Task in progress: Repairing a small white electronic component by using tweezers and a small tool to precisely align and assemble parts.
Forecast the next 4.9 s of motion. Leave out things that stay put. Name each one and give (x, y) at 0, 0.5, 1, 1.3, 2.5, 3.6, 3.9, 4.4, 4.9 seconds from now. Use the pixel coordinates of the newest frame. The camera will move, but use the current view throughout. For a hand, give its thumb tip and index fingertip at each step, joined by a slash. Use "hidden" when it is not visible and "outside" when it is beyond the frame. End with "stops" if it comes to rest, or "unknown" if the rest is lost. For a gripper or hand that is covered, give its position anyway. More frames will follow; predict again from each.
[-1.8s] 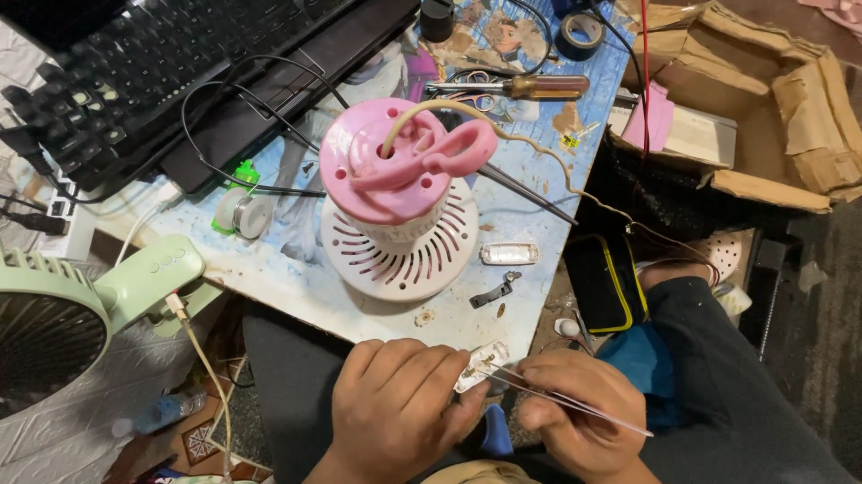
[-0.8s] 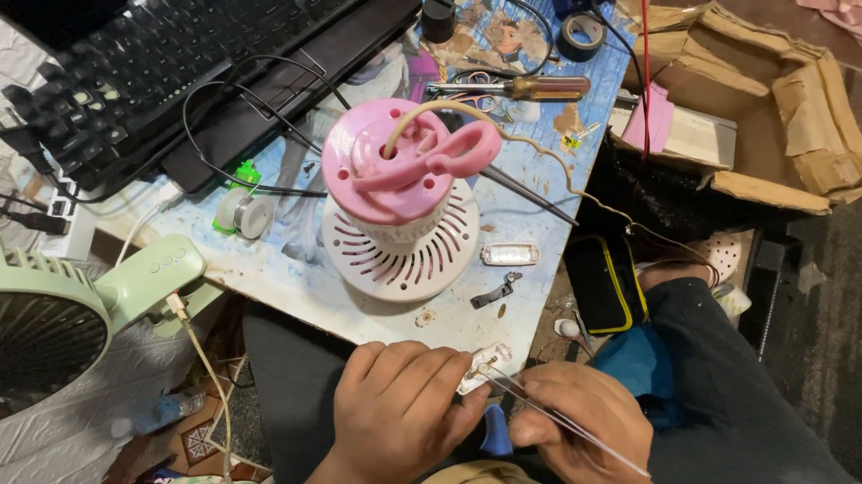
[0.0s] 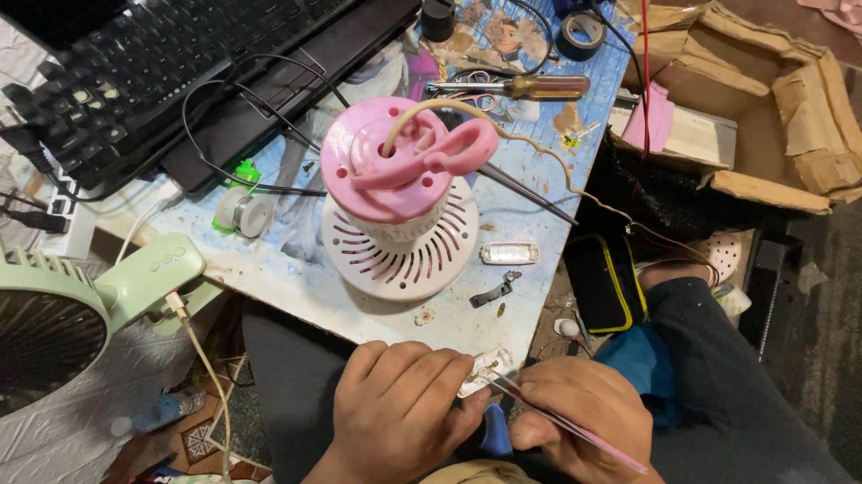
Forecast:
pink tweezers: (567, 423) (634, 396) (570, 366) stops
left hand: (490, 387)/(470, 363) (487, 388)/(467, 363) (492, 398)/(478, 359) (489, 393)/(484, 354) (468, 377)/(484, 353) (468, 379)/(486, 354) (467, 378)/(487, 356) (465, 378)/(490, 356) (469, 384)/(494, 360)
right hand: (512, 424)/(519, 385) (593, 392)/(592, 354) (527, 363)/(538, 351) (533, 360)/(542, 346) (527, 365)/(537, 346) stops

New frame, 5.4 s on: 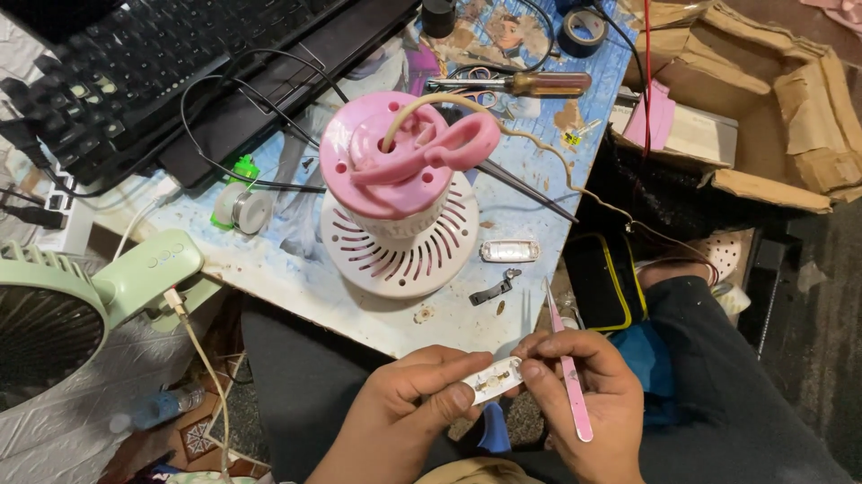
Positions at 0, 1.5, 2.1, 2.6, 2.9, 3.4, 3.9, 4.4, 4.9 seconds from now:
white switch housing with brass contacts: (493, 379) (479, 358) stops
pink tweezers: (568, 367) (570, 399) (558, 394) (560, 398) (561, 404) stops
left hand: (469, 386)/(494, 356) (467, 377)/(468, 337) stops
right hand: (525, 367)/(539, 350) (527, 399)/(530, 376) (518, 391)/(519, 369) (522, 392)/(523, 375) (521, 393)/(523, 375) (518, 390)/(525, 369) (518, 396)/(524, 371) (521, 413)/(520, 357) (521, 410)/(520, 364)

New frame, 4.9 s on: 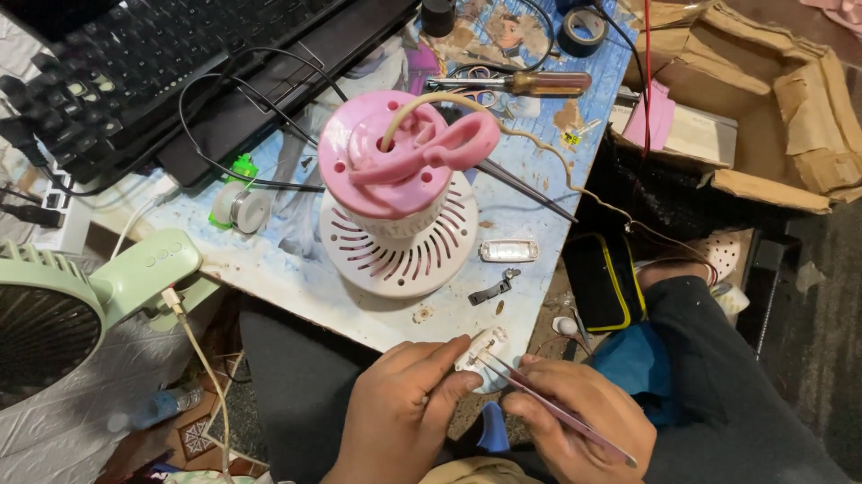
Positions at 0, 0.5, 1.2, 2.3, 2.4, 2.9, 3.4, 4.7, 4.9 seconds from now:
pink tweezers: (559, 409) (559, 410) (557, 420) (570, 402) (567, 400) (563, 392) (572, 395) stops
right hand: (520, 409)/(519, 363) (518, 401)/(520, 373) (514, 409)/(516, 383) (530, 396)/(524, 384) (529, 393)/(521, 386) (526, 388)/(516, 384) (533, 390)/(527, 376) (531, 397)/(522, 387) (526, 398)/(522, 386)

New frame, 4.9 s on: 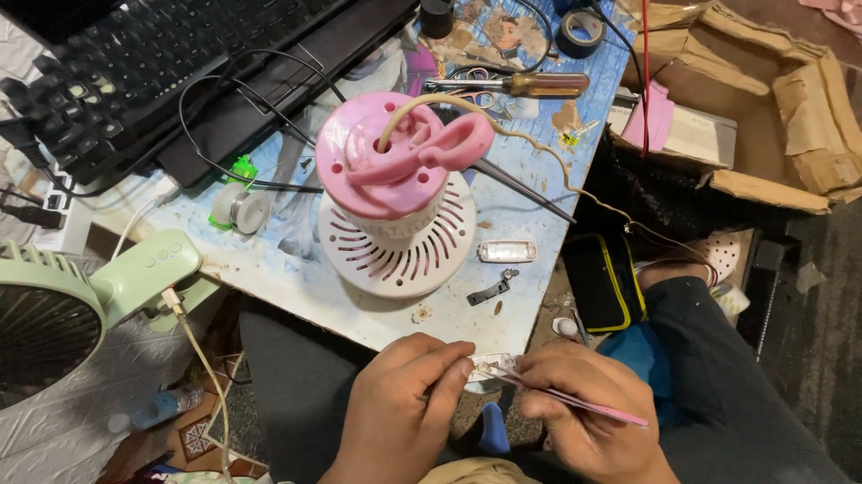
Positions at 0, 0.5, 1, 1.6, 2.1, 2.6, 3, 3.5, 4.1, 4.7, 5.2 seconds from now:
white switch housing with brass contacts: (488, 366) (486, 364) (486, 364) (484, 364) (483, 364) (481, 360) (476, 349) (481, 348) (478, 346) stops
pink tweezers: (567, 398) (564, 407) (566, 408) (572, 393) (572, 363) (572, 348) (571, 344) (575, 350) (622, 368) (561, 382) (557, 390)
tiny white switch button: hidden hidden hidden hidden hidden (486, 356) hidden hidden hidden (506, 376) (506, 376)
left hand: (463, 364)/(472, 346) (464, 362)/(472, 346) (464, 362)/(471, 345) (465, 364)/(472, 346) (465, 363)/(470, 347) (467, 361)/(474, 342) (462, 356)/(461, 329) (480, 361)/(481, 340) (484, 368)/(483, 353) (495, 383)/(497, 362) (493, 383)/(496, 367)
right hand: (525, 396)/(521, 385) (521, 395)/(516, 387) (520, 398)/(519, 388) (532, 390)/(523, 379) (556, 365)/(540, 350) (558, 342)/(542, 341) (560, 336)/(547, 336) (562, 342)/(545, 341) (610, 353)/(574, 348) (518, 369)/(510, 364) (519, 373)/(510, 364)

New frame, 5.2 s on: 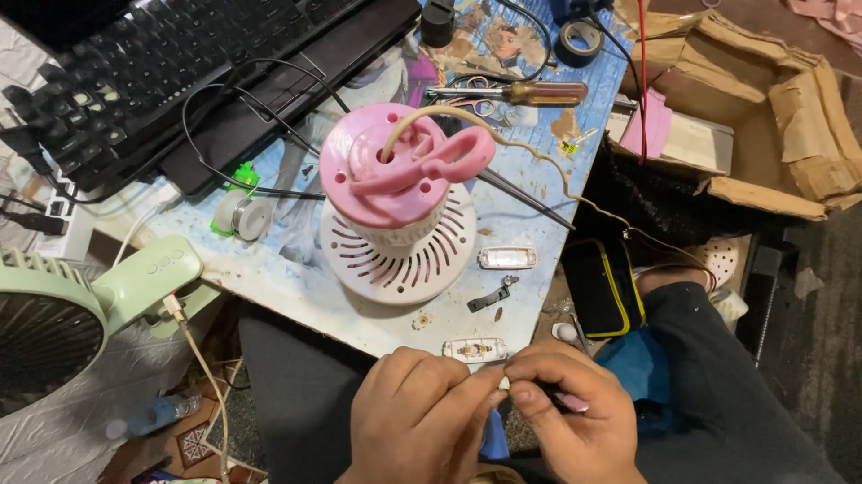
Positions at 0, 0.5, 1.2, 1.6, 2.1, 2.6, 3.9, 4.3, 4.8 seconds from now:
pink tweezers: (555, 397) (576, 410) (570, 425) (569, 431) (581, 413) (580, 413) (623, 422) (610, 456) (606, 464)
tiny white switch button: (504, 383) (505, 389) (504, 393) (505, 397) (519, 397) (516, 394) (562, 396) (536, 423) (532, 427)
tiny white piece with blue center: hidden hidden hidden hidden (500, 395) (493, 390) hidden (495, 412) (502, 417)
right hand: (517, 379)/(508, 371) (513, 394)/(519, 379) (513, 402)/(511, 379) (518, 408)/(511, 384) (520, 396)/(517, 383) (515, 395)/(513, 381) (560, 394)/(558, 383) (536, 425)/(534, 405) (532, 427)/(527, 413)

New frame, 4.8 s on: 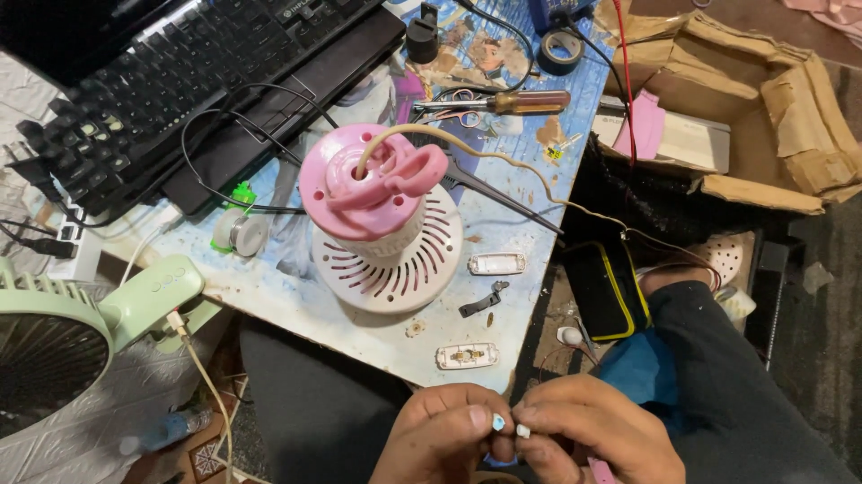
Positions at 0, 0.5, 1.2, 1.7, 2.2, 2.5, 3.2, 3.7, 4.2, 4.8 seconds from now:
pink tweezers: (595, 464) (587, 464) (582, 462) (577, 453) (581, 455) (581, 456) (556, 436) (544, 428) (539, 442) (548, 403)
tiny white switch button: (523, 430) (515, 425) (505, 411) (505, 410) (509, 412) (511, 416) (471, 392) (477, 388) (489, 393) hidden
left hand: (484, 408)/(512, 424) (505, 418)/(512, 417) (508, 415)/(511, 396) (504, 413)/(508, 392) (506, 417)/(510, 392) (508, 417)/(510, 401) (467, 398)/(469, 387) (473, 393)/(476, 386) (483, 394)/(491, 386) (454, 382)/(445, 335)
right hand: (522, 430)/(518, 416) (529, 439)/(517, 398) (526, 430)/(511, 401) (522, 421)/(509, 397) (526, 421)/(511, 397) (527, 423)/(514, 396) (501, 402)/(496, 375) (489, 403)/(488, 375) (498, 409)/(489, 379) (514, 373)/(508, 350)

